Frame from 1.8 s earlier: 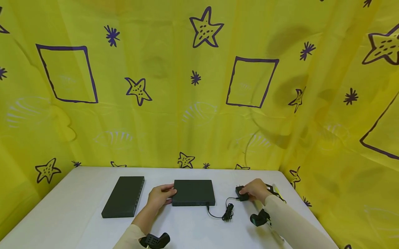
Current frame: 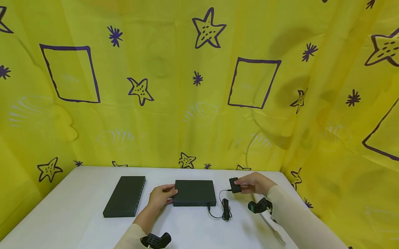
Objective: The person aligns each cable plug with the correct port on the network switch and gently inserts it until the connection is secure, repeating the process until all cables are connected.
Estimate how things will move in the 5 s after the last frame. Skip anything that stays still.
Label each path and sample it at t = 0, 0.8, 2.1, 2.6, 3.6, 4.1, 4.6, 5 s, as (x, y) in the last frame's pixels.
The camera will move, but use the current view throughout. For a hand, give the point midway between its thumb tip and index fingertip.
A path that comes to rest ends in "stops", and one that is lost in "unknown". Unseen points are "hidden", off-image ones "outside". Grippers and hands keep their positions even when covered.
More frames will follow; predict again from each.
black power adapter with cord: (235, 185) (223, 172) (201, 173) (196, 177) (196, 183) stops
right hand: (240, 185) (228, 172) (205, 172) (200, 175) (200, 182) stops

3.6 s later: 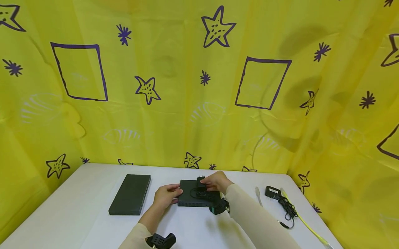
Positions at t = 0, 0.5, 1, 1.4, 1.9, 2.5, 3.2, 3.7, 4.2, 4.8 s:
right hand: (206, 183) (207, 182) (207, 183) (207, 183) (212, 181) (223, 190) (223, 195) (223, 192) (225, 195) (226, 199)

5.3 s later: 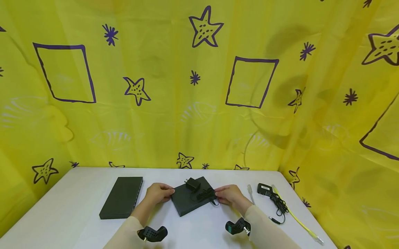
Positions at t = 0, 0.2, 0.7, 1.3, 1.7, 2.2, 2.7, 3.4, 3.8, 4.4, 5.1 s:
left hand: (176, 193) (175, 197) (176, 200) (176, 200) (176, 200) (176, 194) (181, 193) (181, 199) (182, 201) (177, 192) (184, 180)
right hand: (219, 194) (218, 191) (218, 189) (215, 205) (205, 203) (205, 203) (205, 202) (206, 195) (207, 194) (207, 202) (206, 203)

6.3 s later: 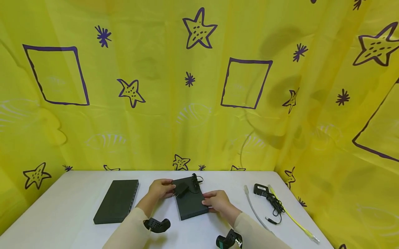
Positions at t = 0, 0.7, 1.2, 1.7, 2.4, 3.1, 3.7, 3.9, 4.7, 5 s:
left hand: (176, 186) (172, 188) (171, 190) (172, 190) (168, 182) (175, 183) (173, 187) (173, 188) stops
right hand: (205, 201) (204, 198) (207, 191) (213, 194) (207, 202) (207, 201) (209, 193) (210, 191) stops

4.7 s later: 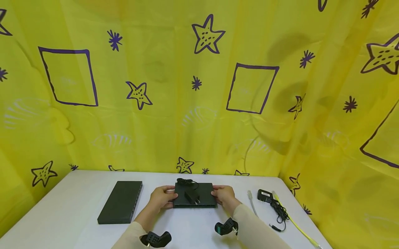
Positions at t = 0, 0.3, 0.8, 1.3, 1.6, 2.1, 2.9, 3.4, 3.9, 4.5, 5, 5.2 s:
gray ethernet cable: (256, 214) (256, 214) (256, 214) (256, 214) (256, 214) (256, 214) (257, 218) (256, 216) (252, 222) (245, 229) (239, 236) (236, 236)
right hand: (215, 192) (215, 193) (222, 190) (248, 186) (254, 190) (254, 195) (254, 194) (253, 197) (247, 201) (239, 205) (231, 209) (228, 211)

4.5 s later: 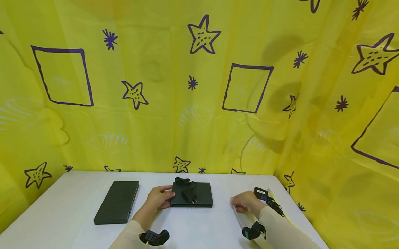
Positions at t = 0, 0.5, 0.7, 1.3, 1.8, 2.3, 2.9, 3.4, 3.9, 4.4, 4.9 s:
gray ethernet cable: (241, 225) (236, 233) (233, 232) (224, 235) (222, 237) (218, 237) (215, 238) (215, 237) (214, 237) (215, 235) (216, 234)
right hand: (235, 203) (227, 207) (224, 209) (217, 213) (215, 213) (213, 213) stops

